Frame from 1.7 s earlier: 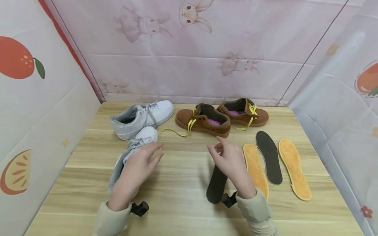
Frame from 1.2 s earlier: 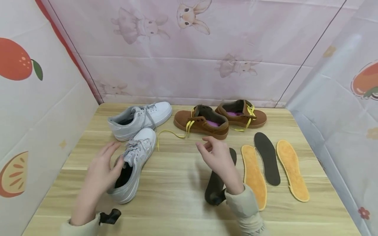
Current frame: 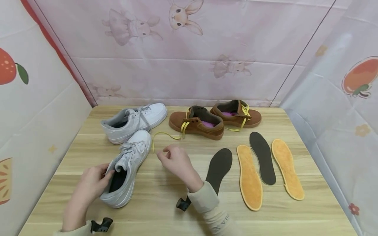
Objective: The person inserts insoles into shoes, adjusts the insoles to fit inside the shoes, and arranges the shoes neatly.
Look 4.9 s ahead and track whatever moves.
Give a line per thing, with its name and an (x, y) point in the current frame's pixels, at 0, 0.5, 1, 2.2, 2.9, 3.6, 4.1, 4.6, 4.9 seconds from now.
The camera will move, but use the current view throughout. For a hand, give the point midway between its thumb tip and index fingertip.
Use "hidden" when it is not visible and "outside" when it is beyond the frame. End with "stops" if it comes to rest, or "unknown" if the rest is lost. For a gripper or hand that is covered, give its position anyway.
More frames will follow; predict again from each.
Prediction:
white sneaker: (126, 168) (126, 169) (126, 169) (121, 167) (124, 173) (156, 178) (176, 179) (180, 178) (182, 177)
left hand: (112, 169) (111, 172) (110, 172) (111, 171) (112, 174) (143, 178) (160, 180) (166, 180) (168, 180)
right hand: (158, 151) (142, 160) (132, 167) (131, 173) (137, 171) (170, 170) (186, 174) (191, 175) (192, 174)

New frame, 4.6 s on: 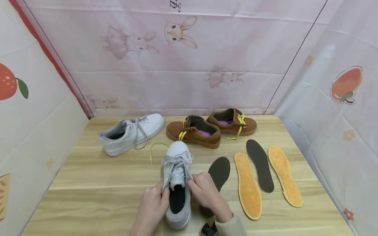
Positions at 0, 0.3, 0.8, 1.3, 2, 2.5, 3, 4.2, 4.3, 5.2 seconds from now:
left hand: (164, 190) (166, 190) (166, 190) (167, 188) (169, 187) (177, 178) (175, 174) (175, 172) (175, 171) (170, 164)
right hand: (189, 183) (191, 183) (189, 183) (189, 182) (189, 183) (178, 175) (178, 172) (182, 168) (182, 167) (181, 159)

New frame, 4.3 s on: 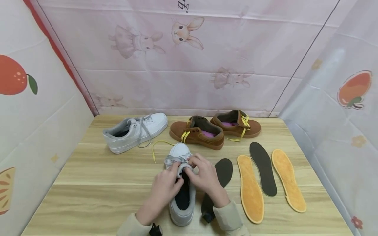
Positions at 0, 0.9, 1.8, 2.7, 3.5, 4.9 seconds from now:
dark insole: (223, 178) (223, 178) (223, 178) (223, 178) (212, 190) (213, 190)
left hand: (178, 171) (173, 164) stops
right hand: (185, 167) (184, 159) (185, 159) (217, 167) (214, 170) (214, 172)

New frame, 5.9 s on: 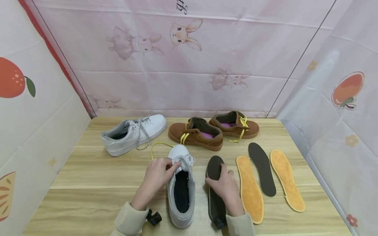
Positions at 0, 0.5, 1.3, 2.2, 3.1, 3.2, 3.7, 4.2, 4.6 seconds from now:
white sneaker: (181, 186) (181, 185) (181, 186) (181, 185) (180, 186) (180, 185) (177, 186) (174, 190) (174, 190)
dark insole: (216, 192) (215, 191) (214, 190) (210, 188) (201, 193) (200, 193) (195, 197) (192, 199) (192, 200)
right hand: (212, 170) (212, 169) (210, 166) (203, 168) (192, 175) (191, 176) (184, 181) (181, 185) (181, 186)

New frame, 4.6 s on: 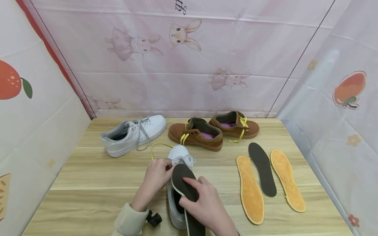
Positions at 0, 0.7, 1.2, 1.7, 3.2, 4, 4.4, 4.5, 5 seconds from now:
right hand: (180, 187) (182, 191) (179, 193) (178, 196) (179, 192) (179, 197) (179, 196) stops

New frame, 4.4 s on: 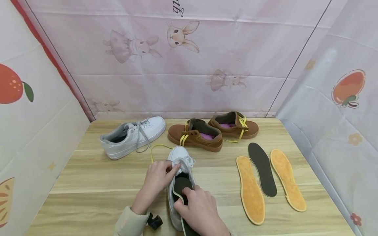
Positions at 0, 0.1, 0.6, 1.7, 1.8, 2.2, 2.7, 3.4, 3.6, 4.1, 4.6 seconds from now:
dark insole: (185, 200) (185, 200) (185, 199) (182, 194) (182, 194) (179, 198) (180, 197) (181, 192) (180, 191) (178, 187) (177, 186)
right hand: (179, 197) (179, 196) (178, 194) (176, 190) (176, 191) (174, 199) (175, 204) (177, 194) (176, 195) (175, 193) (174, 191)

